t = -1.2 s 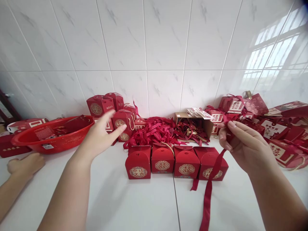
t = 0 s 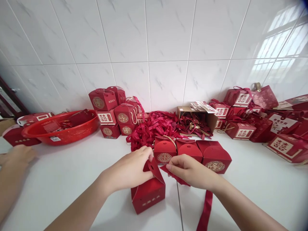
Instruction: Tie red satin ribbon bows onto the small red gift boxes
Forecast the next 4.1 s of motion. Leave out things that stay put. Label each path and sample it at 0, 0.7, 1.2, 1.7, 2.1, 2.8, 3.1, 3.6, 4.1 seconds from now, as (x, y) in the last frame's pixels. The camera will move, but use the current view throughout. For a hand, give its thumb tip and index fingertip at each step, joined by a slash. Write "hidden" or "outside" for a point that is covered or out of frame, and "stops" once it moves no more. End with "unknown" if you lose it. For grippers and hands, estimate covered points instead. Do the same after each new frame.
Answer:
small red gift box with gold print: (148, 190) (148, 190) (149, 191) (151, 192) (153, 194) (162, 192) (158, 190) (179, 199) (177, 202)
red satin ribbon: (207, 202) (207, 202) (207, 205) (207, 208) (207, 210) (194, 181) (216, 170) (190, 196) (190, 200)
left hand: (154, 172)/(150, 166) (156, 172)/(156, 173) (158, 179)/(165, 173) (165, 180)/(164, 177) (164, 176)/(164, 180) (160, 165)/(162, 155) (151, 174)/(151, 153) (162, 177)/(161, 159) (158, 174)/(160, 171)
right hand: (165, 166)/(177, 176) (166, 162)/(176, 172) (170, 173)/(178, 182) (173, 175)/(174, 185) (172, 176)/(178, 188) (176, 164)/(177, 168) (287, 131)/(275, 143) (170, 172)/(176, 179) (166, 177)/(173, 183)

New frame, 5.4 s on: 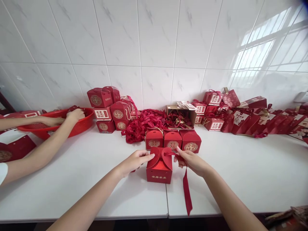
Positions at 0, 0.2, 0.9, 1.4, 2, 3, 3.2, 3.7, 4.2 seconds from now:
red satin ribbon: (183, 168) (187, 162) (173, 153) (166, 150) (167, 150) (170, 143) (169, 141) (160, 130) (162, 154)
left hand: (156, 154)/(150, 161) (153, 154)/(142, 161) (145, 170)/(148, 165) (133, 147)/(136, 145) (136, 120)/(139, 119) (155, 102)/(153, 100) (165, 109)/(159, 98) (156, 117)/(159, 110) (117, 151)/(125, 149)
right hand: (175, 149)/(176, 161) (178, 151)/(182, 159) (179, 156)/(175, 163) (194, 145)/(191, 145) (183, 122)/(181, 124) (172, 108)/(171, 109) (166, 111)/(162, 111) (168, 121)/(158, 122) (208, 150)/(206, 152)

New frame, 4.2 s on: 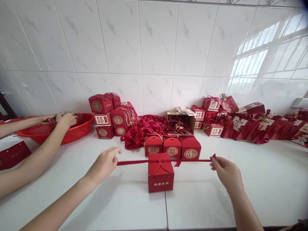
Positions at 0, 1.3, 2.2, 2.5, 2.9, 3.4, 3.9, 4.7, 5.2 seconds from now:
small red gift box with gold print: (161, 173) (166, 175) (168, 177) (167, 176) (167, 176) (167, 176) (167, 176) (167, 176) (165, 179)
red satin ribbon: (161, 161) (167, 165) (175, 160) (170, 156) (168, 157) (166, 161) (166, 158) (166, 160) (166, 161)
left hand: (116, 157)/(124, 156) (159, 166)/(149, 172) (168, 156)/(167, 152) (164, 157)/(163, 157) (160, 158)/(156, 164) (164, 157)/(157, 168) (173, 152)/(175, 142) (163, 159)/(164, 159) (163, 161)/(162, 161)
right hand: (209, 157)/(207, 159) (181, 159)/(188, 171) (180, 160)/(178, 162) (172, 155)/(171, 163) (171, 154)/(171, 160) (168, 158)/(170, 161) (166, 159)/(172, 168) (168, 162)/(165, 165) (167, 159)/(166, 170)

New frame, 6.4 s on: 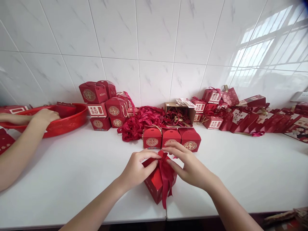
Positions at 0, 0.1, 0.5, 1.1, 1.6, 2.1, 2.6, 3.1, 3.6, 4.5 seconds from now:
left hand: (156, 161)/(163, 159) (155, 160)/(163, 160) (149, 154)/(155, 157) (149, 166)/(152, 162) (160, 158)/(151, 161) (166, 156)/(156, 162) (165, 159)/(159, 163) (166, 161)/(148, 163) (164, 163)/(155, 165) (167, 164)/(154, 168)
right hand: (170, 161)/(162, 154) (169, 160)/(159, 155) (166, 164)/(154, 165) (164, 169)/(154, 170) (168, 163)/(157, 165) (171, 156)/(169, 159) (175, 156)/(169, 156) (177, 155)/(171, 158) (178, 149)/(175, 155) (170, 149)/(180, 159)

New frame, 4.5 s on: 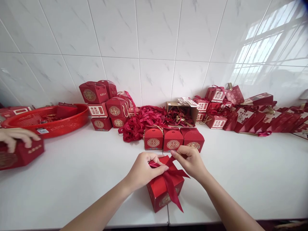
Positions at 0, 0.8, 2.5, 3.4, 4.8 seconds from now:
small red gift box with gold print: (165, 186) (156, 179) stops
red satin ribbon: (168, 170) (156, 170) stops
red satin ribbon: hidden (179, 157) (197, 140) (185, 156) (168, 115)
left hand: (169, 167)/(155, 171) (154, 150)/(152, 152) (153, 137)/(158, 129) (153, 133)/(155, 133) (145, 130)/(142, 129)
right hand: (172, 151)/(183, 162) (182, 158)/(176, 160) (191, 107)/(189, 107) (160, 132)/(161, 137) (192, 100)/(185, 102)

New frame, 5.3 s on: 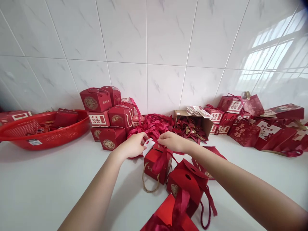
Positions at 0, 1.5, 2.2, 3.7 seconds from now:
red satin ribbon: (162, 157) (165, 155) (165, 149) (166, 148)
left hand: (147, 147)/(149, 142) (140, 139)/(142, 134) (150, 150)/(149, 149) (151, 155)/(148, 154)
right hand: (158, 141)/(164, 145) (168, 160)/(171, 159) (172, 140)/(170, 143) (172, 144)/(180, 150)

